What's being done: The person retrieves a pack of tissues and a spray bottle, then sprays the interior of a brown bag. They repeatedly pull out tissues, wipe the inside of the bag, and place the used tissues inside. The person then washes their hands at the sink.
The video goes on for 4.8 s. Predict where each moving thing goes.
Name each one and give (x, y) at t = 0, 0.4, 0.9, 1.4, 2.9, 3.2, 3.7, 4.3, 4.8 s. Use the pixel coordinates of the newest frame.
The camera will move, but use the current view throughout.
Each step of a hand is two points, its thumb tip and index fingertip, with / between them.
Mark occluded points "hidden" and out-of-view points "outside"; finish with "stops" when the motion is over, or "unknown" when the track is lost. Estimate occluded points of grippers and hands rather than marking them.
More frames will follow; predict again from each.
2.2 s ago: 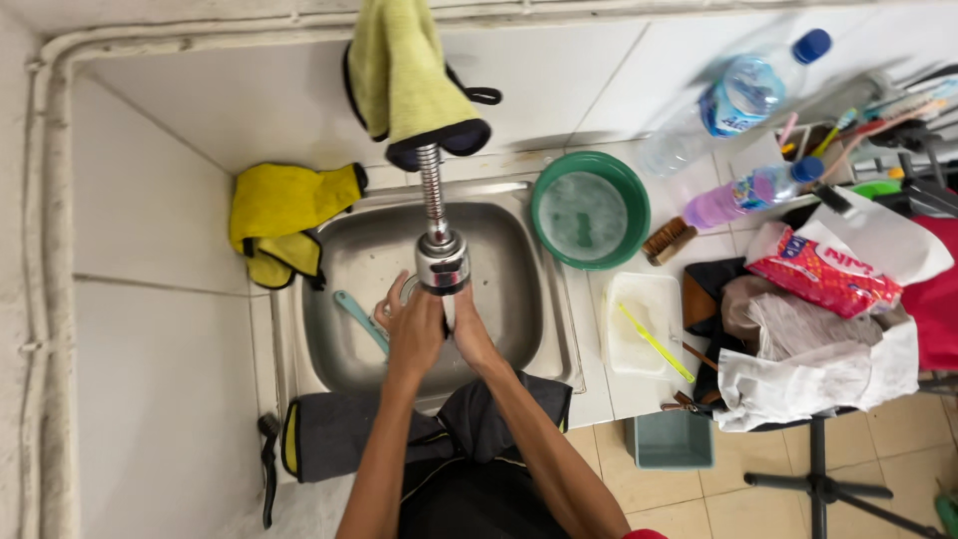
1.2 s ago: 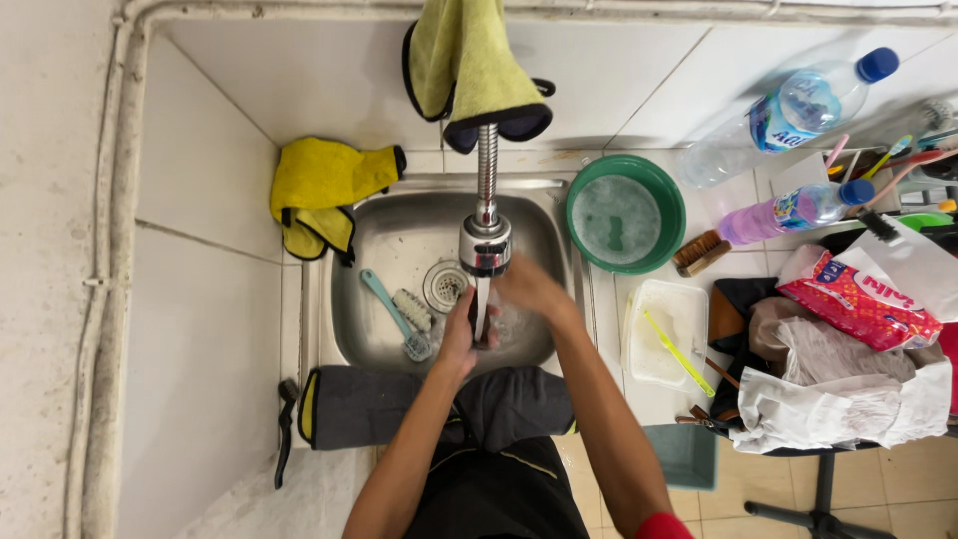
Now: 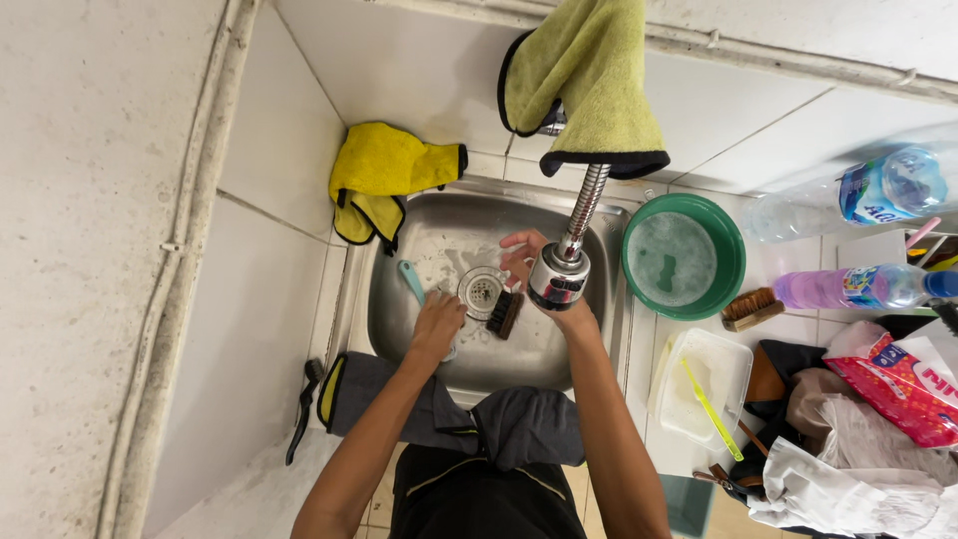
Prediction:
white-bristled scrub brush: (482, 308) (511, 307) (505, 339) (511, 345) (464, 364) (448, 365) (463, 389) (477, 339) (504, 322)
pale yellow-green cloth with dark trim: (587, 90) (587, 90) (587, 90) (587, 90) (246, 195) (291, 170) (323, 358) (332, 363) (332, 363)
left hand: (450, 336)/(469, 313) (521, 326)/(510, 311) (513, 319)/(533, 316) (529, 320)/(530, 345) (460, 341)/(470, 354) (445, 343)/(451, 355) (455, 341)/(460, 321) (493, 331)/(488, 322) (503, 313)/(514, 307)
right hand: (508, 265)/(503, 249) (513, 316)/(543, 278) (511, 325)/(512, 310) (544, 322)/(539, 294) (227, 104)/(262, 67) (231, 144)/(221, 116) (272, 429)/(300, 419) (532, 276)/(527, 277) (509, 343)/(517, 306)

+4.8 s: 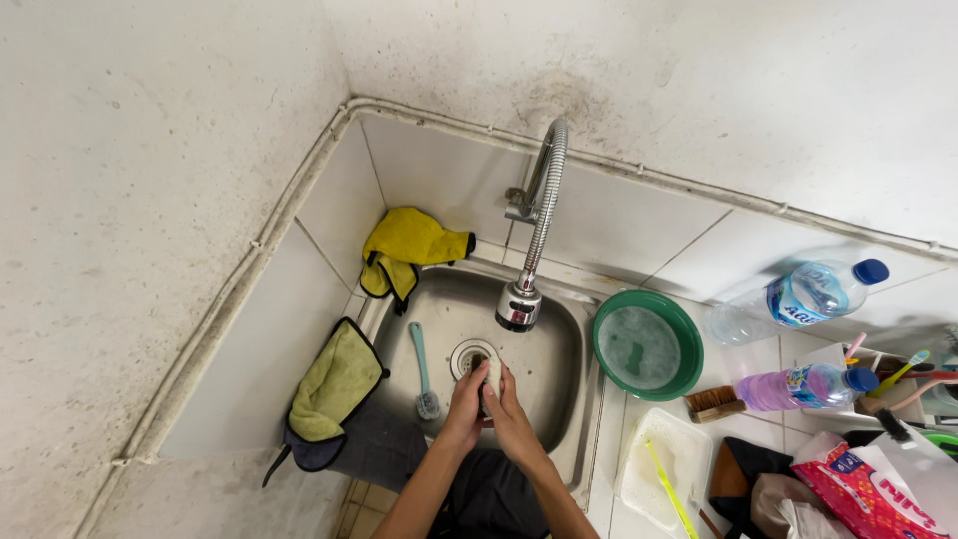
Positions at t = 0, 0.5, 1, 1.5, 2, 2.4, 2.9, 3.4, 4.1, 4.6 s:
white-bristled scrub brush: (489, 383) (485, 392) (496, 383) (491, 390) (485, 398) (489, 398) (494, 398) (494, 388) (496, 373) (497, 363)
left hand: (489, 372)/(500, 371) (493, 377)/(493, 385) (495, 362)/(508, 372) (476, 372)/(488, 378) (492, 375)/(498, 372) (470, 375)/(496, 371) (512, 425)/(501, 410) (503, 398)/(499, 380) (497, 341)/(511, 331) (490, 349)/(503, 340)
right hand: (489, 394)/(502, 369) (484, 404)/(494, 375) (521, 264)/(526, 241) (480, 385)/(481, 381) (505, 365)/(499, 380) (459, 369)/(471, 404) (532, 290)/(526, 282) (547, 230)/(536, 224) (501, 342)/(480, 352) (496, 347)/(504, 349)

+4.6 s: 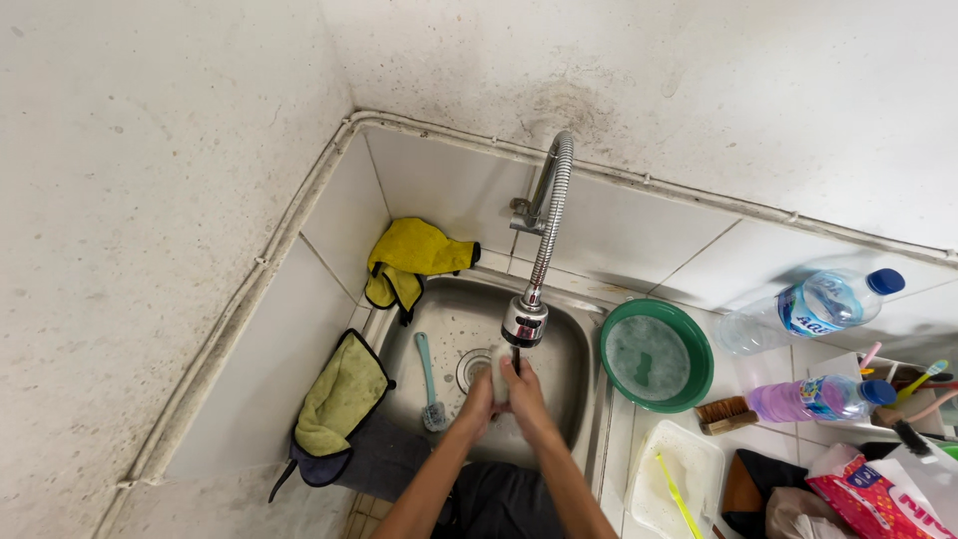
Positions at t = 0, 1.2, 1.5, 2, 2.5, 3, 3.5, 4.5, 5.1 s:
white-bristled scrub brush: (501, 374) (525, 381) (504, 377) (508, 371) (507, 360) (507, 366) (509, 366) (507, 368) (542, 378)
dark wooden brush with black bristles: hidden (526, 391) (520, 392) (510, 393) (500, 394) stops
left hand: (494, 361)/(507, 351) (528, 386)/(515, 369) (535, 384)/(525, 376) (494, 342)/(530, 359) (501, 316)/(522, 331) (505, 338)/(526, 360) (506, 338)/(528, 357) (502, 339)/(526, 360) (538, 354)/(536, 349)
right hand: (501, 359)/(508, 360) (547, 380)/(537, 370) (563, 281)/(578, 248) (552, 288)/(561, 250) (529, 326)/(514, 315) (532, 341)/(527, 351) (549, 276)/(544, 264) (538, 224)/(552, 201) (544, 355)/(528, 355)

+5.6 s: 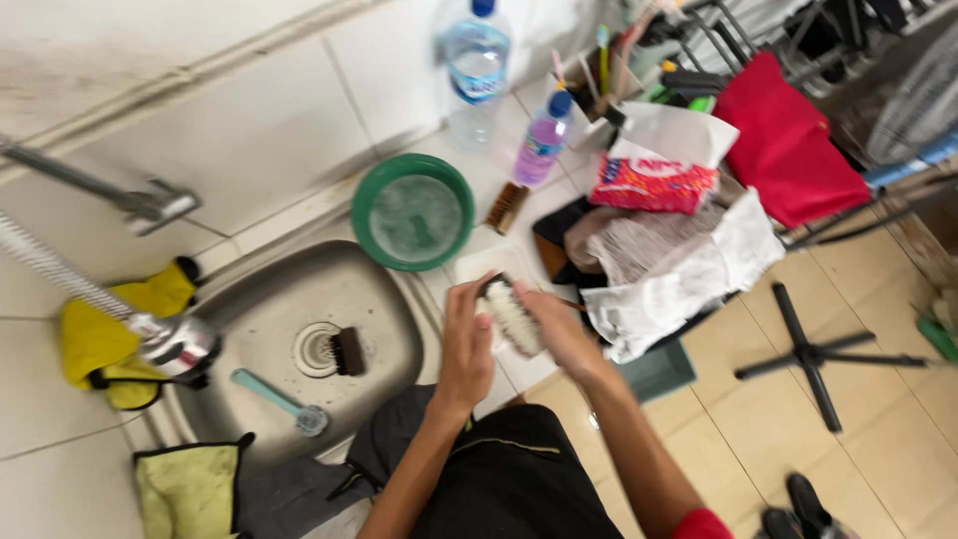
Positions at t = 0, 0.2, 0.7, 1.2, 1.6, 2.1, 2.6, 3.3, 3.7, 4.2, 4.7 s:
white-bristled scrub brush: (510, 314) (628, 263) (668, 284) (708, 278) (662, 306) (664, 316) (699, 335) (694, 337) (704, 327) (715, 328) (799, 281)
crumpled white tissue sheet: (686, 281) (686, 281) (686, 275) (677, 272) (674, 276) (677, 276) (665, 272) stops
left hand: (482, 319)/(494, 279) (593, 296)/(589, 277) (641, 307)/(643, 291) (623, 298)/(620, 291) (603, 298)/(603, 296) (599, 313)/(596, 309) (609, 332)/(607, 327) (651, 342)/(652, 337) (683, 332)/(687, 326) (672, 321)/(671, 312) (737, 245)/(731, 238)
right hand: (507, 301)/(503, 307) (622, 267)/(629, 266) (656, 291)/(678, 280) (692, 283)/(721, 269) (647, 313)/(676, 297) (650, 322)/(676, 311) (680, 337)/(712, 333) (702, 341)/(723, 348) (712, 326)/(725, 339) (728, 330)/(741, 339) (796, 278)/(820, 279)

